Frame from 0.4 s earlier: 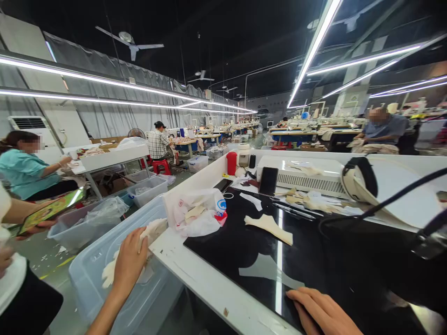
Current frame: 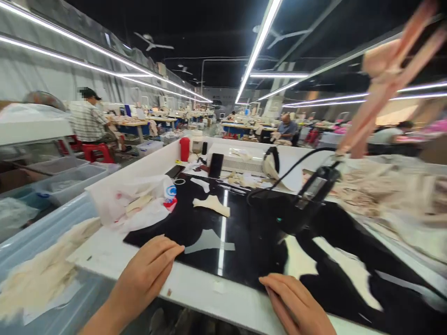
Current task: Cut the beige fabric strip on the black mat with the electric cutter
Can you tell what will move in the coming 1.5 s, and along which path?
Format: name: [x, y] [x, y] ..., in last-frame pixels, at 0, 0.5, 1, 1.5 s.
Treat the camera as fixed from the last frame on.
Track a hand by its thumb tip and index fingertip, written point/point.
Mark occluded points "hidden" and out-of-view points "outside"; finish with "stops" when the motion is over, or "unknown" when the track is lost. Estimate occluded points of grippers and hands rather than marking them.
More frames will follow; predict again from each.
sheer mesh fabric piece: [351, 269] [351, 269] [346, 256] [360, 250]
left hand: [170, 258]/[183, 248] [211, 259]/[215, 245] [209, 258]/[217, 246] [207, 256]/[214, 247]

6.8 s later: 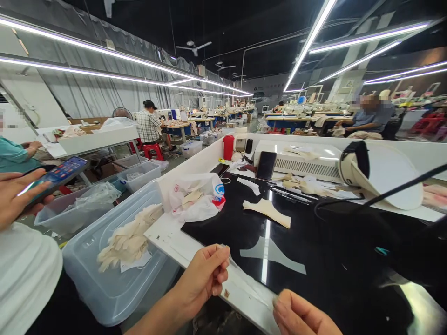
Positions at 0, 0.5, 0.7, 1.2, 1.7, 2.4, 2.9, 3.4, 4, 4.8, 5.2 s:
sheer mesh fabric piece: [247, 287] [240, 259] [248, 268] [270, 294] [275, 279] [275, 251] [272, 250] [270, 254] [271, 254] [271, 254] [272, 245]
left hand: [234, 246]/[223, 265] [247, 270]/[235, 268] [260, 295]/[248, 290] [263, 303]/[251, 299] [274, 273]/[267, 266] [272, 240]/[268, 248] [265, 243]/[263, 241] [262, 247]/[258, 253] [261, 248]/[258, 254] [262, 246]/[258, 251] [278, 255]/[277, 255]

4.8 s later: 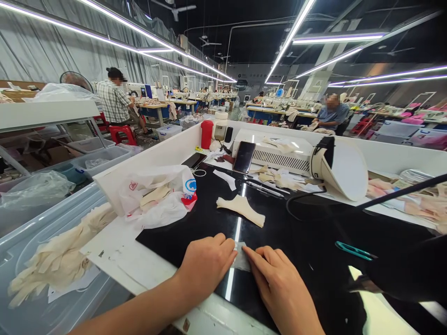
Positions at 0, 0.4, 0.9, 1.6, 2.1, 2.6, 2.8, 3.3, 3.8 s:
sheer mesh fabric piece: [240, 258] [242, 250] [244, 254] [244, 254] [245, 253] [245, 253] [245, 254] [250, 265] [252, 278]
left hand: [231, 249]/[227, 255] [248, 264]/[247, 261] [249, 271]/[246, 259] [254, 276]/[249, 256] [253, 278]/[247, 254] [251, 277]/[248, 252] [251, 278]/[249, 254] [256, 296]/[251, 266] [258, 315]/[252, 278]
right hand: [251, 261]/[242, 247] [251, 262]/[242, 246] [253, 263]/[245, 245] [253, 264]/[244, 246] [255, 264]/[246, 248] [253, 266]/[245, 248] [252, 266]/[246, 248] [276, 280]/[263, 257] unknown

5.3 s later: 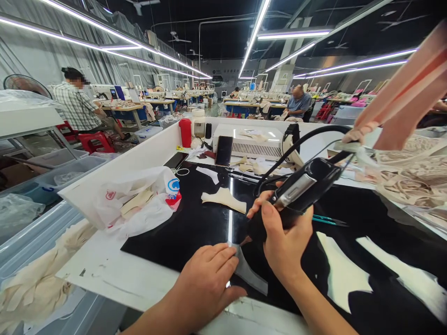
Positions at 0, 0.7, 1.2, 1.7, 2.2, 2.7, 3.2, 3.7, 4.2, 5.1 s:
black electric cutter: [295, 195] [286, 194] [285, 194] [278, 191] [278, 190] [280, 190] [346, 216] [348, 224] [352, 226] [364, 231]
sheer mesh fabric piece: [240, 263] [240, 264] [240, 264] [240, 263] [238, 263] [237, 264] [235, 259] [228, 250] stops
left hand: [247, 293]/[241, 262] [248, 293]/[240, 262] [248, 293]/[240, 263] [248, 292]/[240, 263] [245, 287]/[238, 259] [243, 283]/[237, 259] [237, 276]/[235, 256] [262, 296]/[259, 279] [261, 302]/[258, 284] [259, 303]/[258, 285]
right hand: [259, 200]/[276, 197] [255, 197]/[269, 193] [254, 197]/[266, 195] [249, 196]/[260, 192] [247, 197]/[260, 193] [251, 196]/[262, 192] [301, 219]/[312, 204] [304, 227]/[316, 210] [306, 229]/[320, 212] [315, 235]/[327, 216]

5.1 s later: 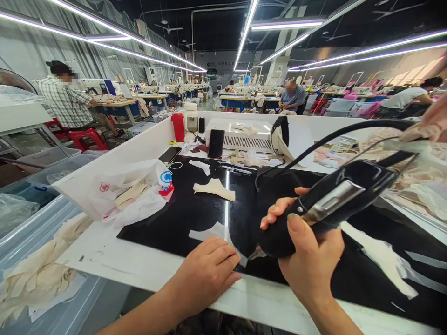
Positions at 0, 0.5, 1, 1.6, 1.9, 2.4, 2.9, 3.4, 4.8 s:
black electric cutter: [328, 207] [320, 211] [313, 207] [311, 205] [314, 208] [319, 213] [321, 213] [331, 211] [324, 217]
right hand: [284, 210]/[297, 195] [278, 213]/[293, 198] [274, 209]/[286, 194] [274, 208]/[287, 193] [275, 212]/[287, 196] [278, 215]/[292, 200] [278, 217]/[293, 200] [286, 213]/[299, 196] [278, 218]/[294, 203]

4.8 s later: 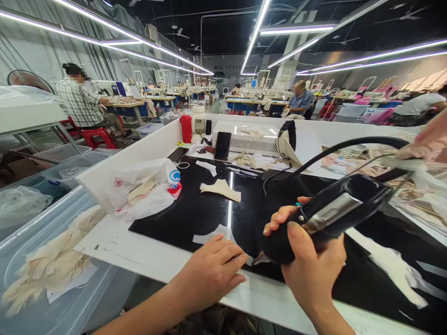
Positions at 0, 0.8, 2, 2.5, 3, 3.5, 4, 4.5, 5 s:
black electric cutter: [328, 217] [289, 195] [247, 193] [247, 192] [250, 196] [280, 179] [282, 180] [268, 180] [267, 183]
sheer mesh fabric piece: [222, 234] [226, 241] [215, 246] [213, 246] [213, 246] [228, 241] [229, 242] [226, 239] [226, 240]
left hand: [245, 276]/[248, 260] [205, 252]/[204, 249] [200, 257]/[206, 253] [195, 250]/[200, 251] [195, 249]/[202, 246] [200, 248]/[207, 247] [214, 257]/[232, 233] [211, 265]/[231, 228] [211, 269]/[232, 229]
right hand: [284, 216]/[299, 203] [253, 197]/[269, 184] [217, 199]/[233, 188] [219, 199]/[233, 188] [218, 202]/[233, 192] [245, 190]/[260, 177] [250, 184]/[263, 176] [240, 186]/[254, 175] [239, 189]/[252, 178]

